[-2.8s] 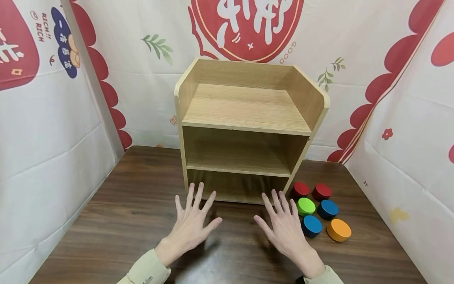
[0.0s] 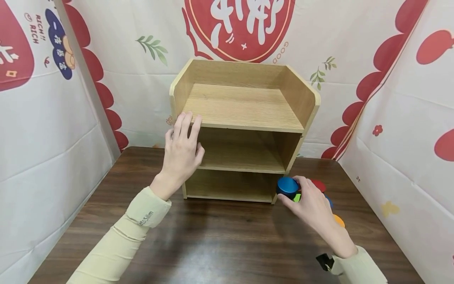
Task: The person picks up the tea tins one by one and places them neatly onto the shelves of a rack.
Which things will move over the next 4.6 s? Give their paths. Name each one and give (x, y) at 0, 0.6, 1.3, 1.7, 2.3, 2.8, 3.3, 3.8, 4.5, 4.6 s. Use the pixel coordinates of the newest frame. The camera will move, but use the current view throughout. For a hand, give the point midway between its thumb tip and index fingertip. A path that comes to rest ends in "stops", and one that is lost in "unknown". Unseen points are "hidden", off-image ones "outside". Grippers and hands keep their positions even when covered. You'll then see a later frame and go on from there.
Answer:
blue round tea tin: (287, 188) (266, 154) (236, 110) (226, 107) stops
orange round tea tin: (339, 222) (339, 222) (339, 222) (339, 222) (339, 222) (339, 222) (339, 222) (339, 222) (329, 224) (328, 224)
right hand: (294, 187) (272, 155) (241, 111) (233, 107) (244, 106) (287, 139) (326, 175) (335, 208) (337, 222) (337, 221)

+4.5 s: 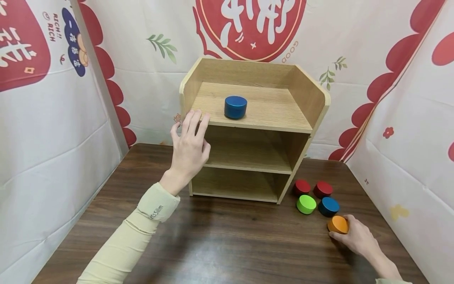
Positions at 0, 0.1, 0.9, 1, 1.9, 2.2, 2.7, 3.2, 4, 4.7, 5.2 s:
orange round tea tin: (338, 226) (338, 225) (326, 195) (324, 191) (299, 148) (290, 132) (278, 111) (274, 107) stops
right hand: (344, 225) (344, 223) (329, 194) (326, 190) (302, 150) (292, 134) (281, 113) (277, 108) (282, 103) (311, 143) (315, 188)

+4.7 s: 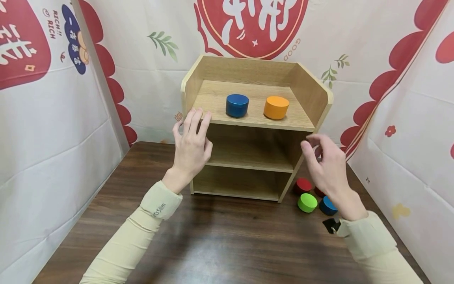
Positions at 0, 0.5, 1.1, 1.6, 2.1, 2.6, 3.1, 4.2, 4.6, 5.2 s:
green round tea tin: (307, 203) (307, 203) (307, 202) (306, 201) (306, 202) (302, 201) (292, 196) (256, 162) (244, 151) (235, 150)
right hand: (313, 141) (317, 187) (315, 207) (315, 205) (314, 204) (310, 203) (300, 198) (263, 164) (252, 154) (242, 151)

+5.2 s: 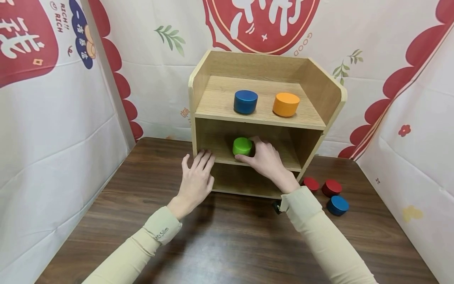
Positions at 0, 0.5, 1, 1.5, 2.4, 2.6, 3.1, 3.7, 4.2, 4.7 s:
right hand: (250, 149) (248, 150) (260, 155) (300, 173) (318, 188) (318, 188) (317, 190) (321, 184) (323, 184) (312, 181)

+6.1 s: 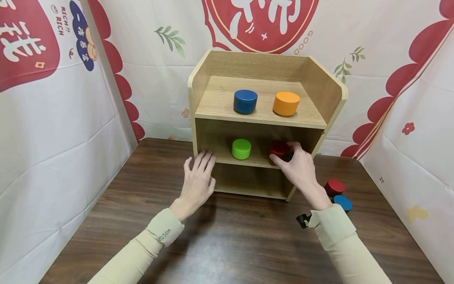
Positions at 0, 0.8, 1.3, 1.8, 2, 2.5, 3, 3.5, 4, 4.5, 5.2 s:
blue round tea tin: (342, 204) (342, 204) (341, 204) (340, 205) (341, 205) (341, 206) (339, 198) (317, 195) (291, 194) (269, 186) (249, 180)
right hand: (288, 150) (292, 156) (324, 183) (348, 203) (349, 205) (351, 205) (345, 198) (324, 195) (298, 194) (276, 186) (255, 179)

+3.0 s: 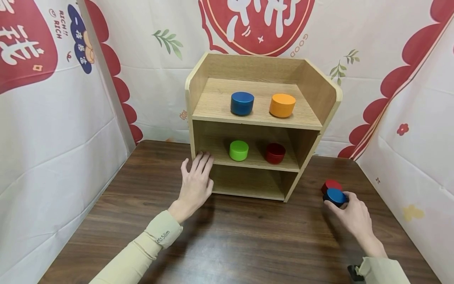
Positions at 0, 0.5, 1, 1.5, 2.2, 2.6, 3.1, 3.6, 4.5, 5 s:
blue round tea tin: (336, 198) (314, 195) (288, 194) (267, 187) (247, 181) (237, 182) (234, 183) stops
right hand: (342, 198) (321, 195) (295, 195) (273, 187) (252, 180) (244, 181) (242, 183) (244, 183) (320, 180) (336, 177)

